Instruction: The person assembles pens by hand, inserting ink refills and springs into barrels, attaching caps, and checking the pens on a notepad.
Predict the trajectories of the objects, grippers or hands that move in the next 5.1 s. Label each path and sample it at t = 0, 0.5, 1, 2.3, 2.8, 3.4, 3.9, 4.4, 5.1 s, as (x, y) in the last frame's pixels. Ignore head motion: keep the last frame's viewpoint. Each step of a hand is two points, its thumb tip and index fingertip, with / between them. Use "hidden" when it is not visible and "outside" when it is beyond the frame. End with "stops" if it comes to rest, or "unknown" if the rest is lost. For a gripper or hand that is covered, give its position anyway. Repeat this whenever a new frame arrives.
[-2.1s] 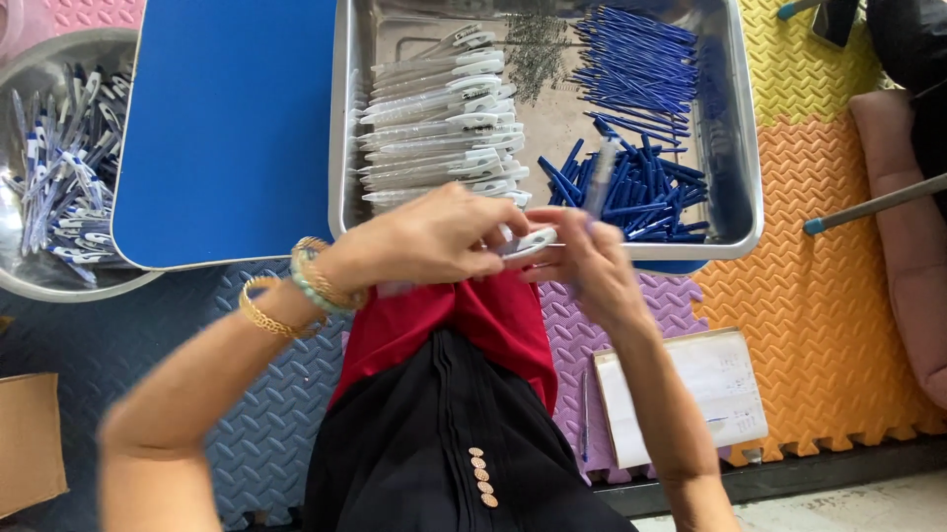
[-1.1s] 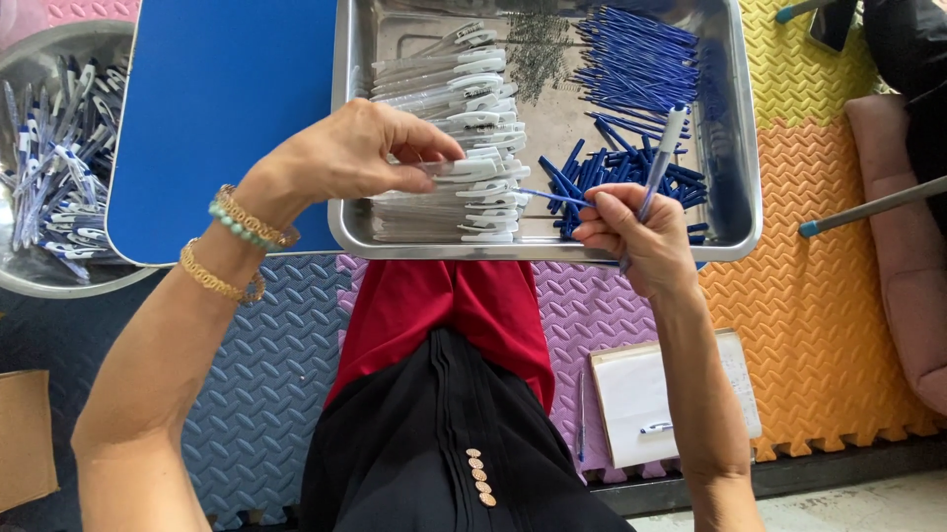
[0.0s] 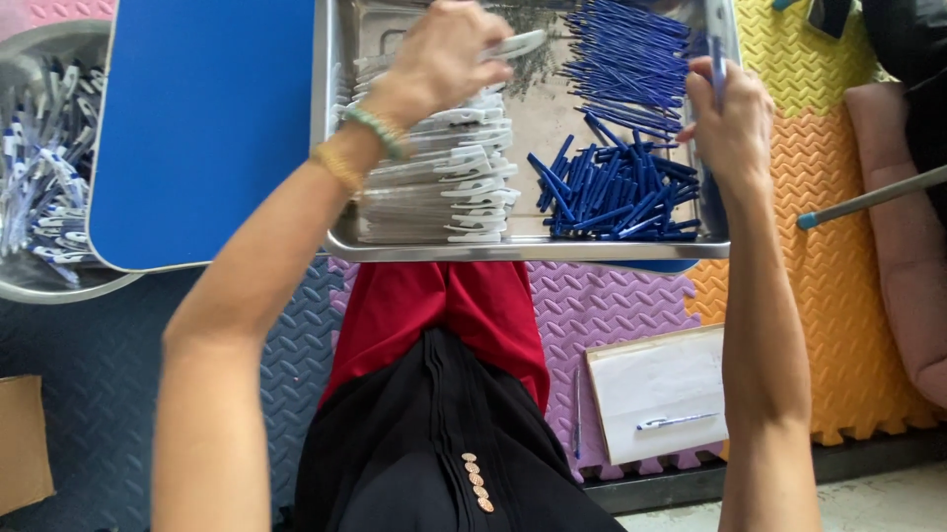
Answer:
blue pen with white clip: (718, 52) (702, 171) (628, 239) (588, 248) (564, 231) (520, 331) (539, 152) (644, 77) (637, 141)
clear pen barrel with white clip: (481, 56) (412, 47) hidden hidden hidden hidden hidden hidden hidden
clear pen with white clip: hidden hidden hidden (390, 220) (439, 238) (442, 243) (459, 294) (472, 332) (467, 325)
blue plastic pen plunger: hidden hidden hidden (402, 133) (459, 162) (460, 154) (502, 219) (572, 175) hidden
left hand: (511, 78)/(505, 62) (398, 82)/(400, 52) (343, 160)/(351, 101) (395, 227)/(399, 177) (447, 254)/(458, 202) (452, 253)/(455, 201) (471, 307)/(491, 229) (484, 341)/(515, 256) (482, 323)/(511, 250)
right hand: (691, 74)/(684, 71) (655, 187)/(631, 193) (591, 257)/(570, 256) (495, 246)/(505, 235) (464, 225)/(482, 217) (447, 253)/(454, 262) (498, 193)/(495, 216) (618, 111)/(595, 132) (621, 157)/(632, 157)

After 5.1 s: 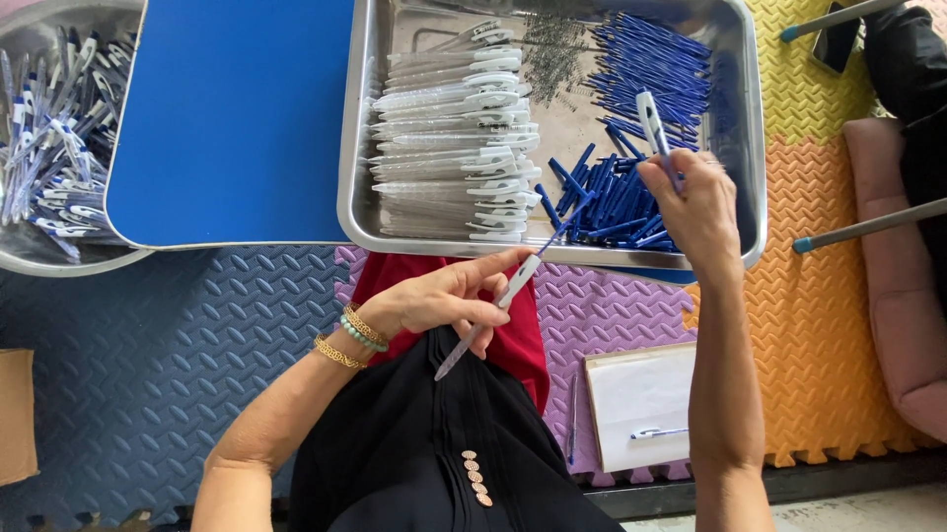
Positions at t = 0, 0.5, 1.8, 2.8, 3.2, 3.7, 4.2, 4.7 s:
blue pen with white clip: (661, 148) (698, 85) (611, 210) (572, 20) (622, 32) (676, 60) (685, 74) (691, 81)
clear pen with white clip: (487, 316) (485, 304) (437, 205) (459, 87) hidden hidden hidden hidden
blue ink refill: (555, 236) hidden hidden hidden hidden (608, 97) (621, 119) (622, 109)
bunch of blue and white pens: hidden hidden hidden hidden hidden (71, 208) (68, 173) (83, 203)
left hand: (502, 315)/(534, 246) (502, 301)/(531, 231) (429, 211)/(451, 213) (458, 126)/(472, 128) (156, 64)/(123, 13) (123, 185)/(56, 245) (143, 192)/(51, 215) (133, 198)/(61, 219)
right hand: (645, 162)/(655, 163) (654, 116)/(643, 141) (556, 238)/(538, 235) (557, 63)/(548, 45) (588, 75)/(580, 55) (624, 79)/(619, 69) (636, 85)/(632, 87) (642, 82)/(637, 81)

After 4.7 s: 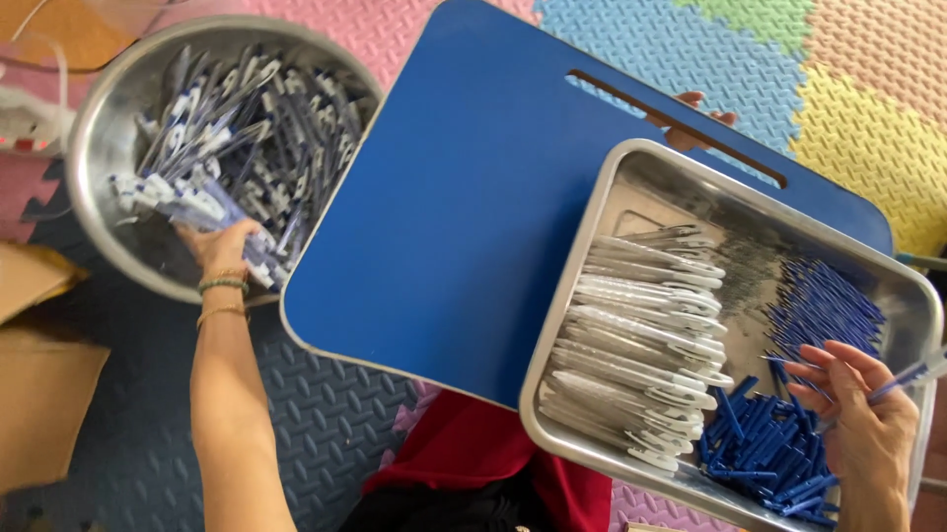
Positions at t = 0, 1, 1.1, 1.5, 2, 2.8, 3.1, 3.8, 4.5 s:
blue pen with white clip: (892, 387) (861, 397) (866, 403) (879, 434) (869, 442) (852, 429) (857, 425) (872, 439) outside
blue ink refill: (796, 365) (788, 362) (792, 366) (801, 374) (811, 376) (805, 371) (802, 372) (828, 387) hidden
bunch of blue and white pens: (207, 219) (216, 211) (301, 226) (496, 229) (525, 243) (514, 248) stops
clear pen with white clip: hidden hidden hidden (271, 313) (271, 313) (271, 313) (271, 313) (298, 337) (503, 452)
left hand: (255, 228)/(178, 225) (269, 205)/(240, 147) (348, 239)/(339, 161) (509, 264)/(456, 154) (529, 224)/(473, 155) unknown
right hand: (833, 357)/(822, 346) (824, 357)/(812, 345) (824, 363)/(812, 350) (832, 392)/(820, 378) (818, 402)/(806, 388) (800, 394)/(792, 380) (805, 388)/(796, 374) (806, 411)/(793, 396) (862, 511)/(772, 483)

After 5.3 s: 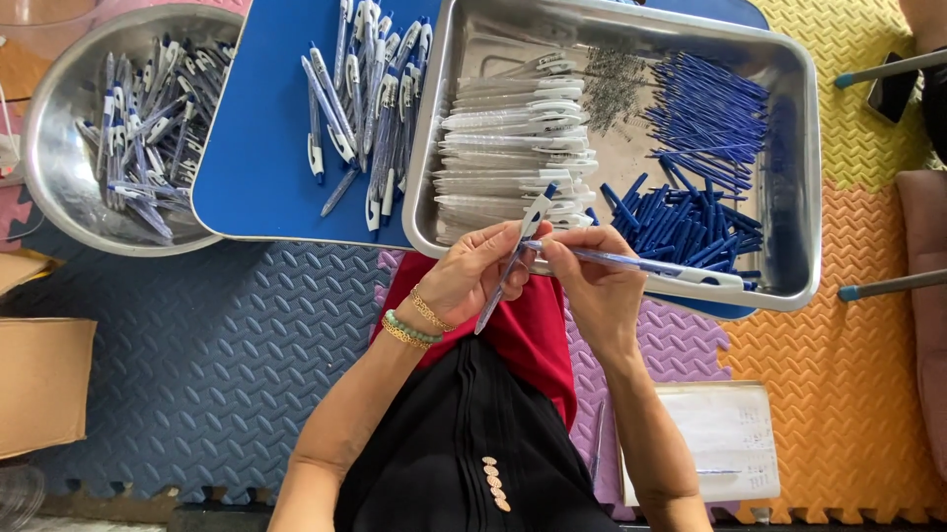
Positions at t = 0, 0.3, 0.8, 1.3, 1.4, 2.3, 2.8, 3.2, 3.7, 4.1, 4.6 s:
blue pen with white clip: (644, 265) (644, 261) (582, 341) (640, 201) (644, 204) (722, 182) (664, 178) (846, 116) (728, 148) (634, 169) (684, 92)
clear pen with white clip: (512, 262) (514, 259) (520, 253) (519, 291) (518, 292) (524, 321) (527, 318) (525, 315) (532, 224) (538, 141) (511, 146)
blue plastic pen plunger: (550, 191) (549, 190) (552, 183) (576, 237) (577, 238) hidden hidden hidden hidden hidden hidden
blue ink refill: hidden hidden hidden hidden hidden (590, 250) (599, 252) (723, 147) hidden hidden hidden
left hand: (515, 229)/(539, 223) (517, 232)/(535, 217) (525, 233)/(536, 213) (543, 260)/(565, 238) (543, 261)/(565, 238) (553, 287)/(576, 263) (560, 284)/(583, 262) (558, 286)/(586, 266) (567, 234)/(584, 201) (591, 182)/(584, 174) (530, 162)/(532, 144)
right hand: (546, 244)/(556, 237) (544, 242)/(554, 235) (530, 262)/(530, 265) (578, 237)/(560, 231) (579, 240)/(563, 233) (712, 202)/(716, 203) (627, 217)/(620, 230) (792, 117)/(778, 136) (681, 170)/(649, 179) (617, 162)/(597, 181) (636, 118)/(629, 125)

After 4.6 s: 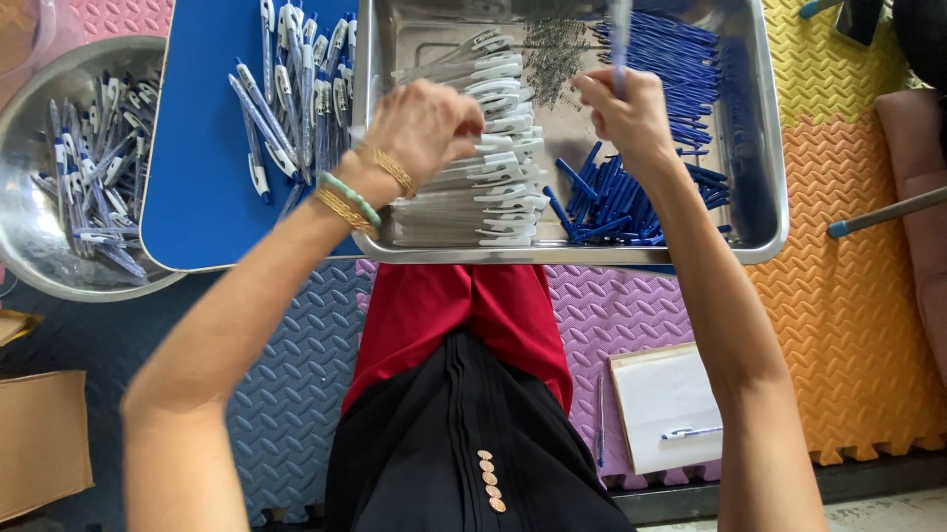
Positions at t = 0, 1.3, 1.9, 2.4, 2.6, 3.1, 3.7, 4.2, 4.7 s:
blue pen with white clip: (620, 52) (569, 223) (537, 228) (615, 245) (591, 263) (578, 276) (524, 374) (565, 200) (682, 128)
clear pen with white clip: (253, 151) (205, 175) (449, 297) (458, 292) (456, 289) (464, 287) (468, 270) (474, 304) (493, 319)
blue plastic pen plunger: hidden (295, 206) (517, 254) (483, 224) (477, 218) (482, 217) (480, 207) (507, 238) (583, 203)
left hand: (474, 149)/(473, 131) (228, 174)/(214, 172) (375, 344)/(408, 284) (462, 281)/(479, 243) (447, 260)/(483, 248) (454, 259)/(487, 252) (460, 262)/(480, 240) (475, 271)/(505, 267) (501, 295)/(524, 267)
right hand: (577, 87)/(572, 96) (529, 244)/(511, 236) (491, 267)/(476, 262) (592, 241)/(533, 259) (493, 270)/(503, 265) (481, 270)/(497, 263) (466, 293)/(465, 300) (505, 232)/(485, 233) (631, 155)/(610, 171)

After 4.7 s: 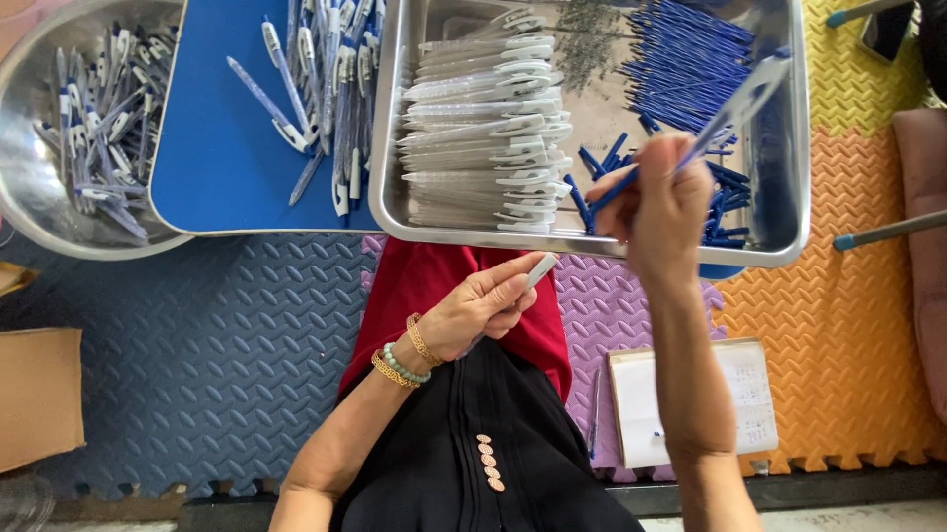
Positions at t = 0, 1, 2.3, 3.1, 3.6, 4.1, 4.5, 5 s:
blue pen with white clip: (725, 118) (604, 216) (676, 157) (778, 90) (815, 66) (788, 58) (641, 81) (621, 60)
clear pen with white clip: (507, 303) (461, 228) (492, 215) (507, 194) (540, 131) (601, 34) (508, 22) (479, 23)
blue ink refill: hidden hidden (569, 194) (626, 152) (701, 75) hidden hidden hidden
left hand: (519, 278)/(544, 252) (507, 226)/(510, 236) (506, 220)/(540, 190) (549, 196)/(555, 193) (566, 134)/(563, 152) (597, 59)/(586, 54) (518, 31)/(526, 17) (474, 21)/(486, 4)
right hand: (670, 143)/(645, 159) (564, 220)/(535, 220) (592, 182)/(592, 173) (687, 111)/(690, 106) (753, 55)/(752, 58) (753, 59)/(751, 55) (628, 114)/(621, 112) (604, 97)/(598, 98)

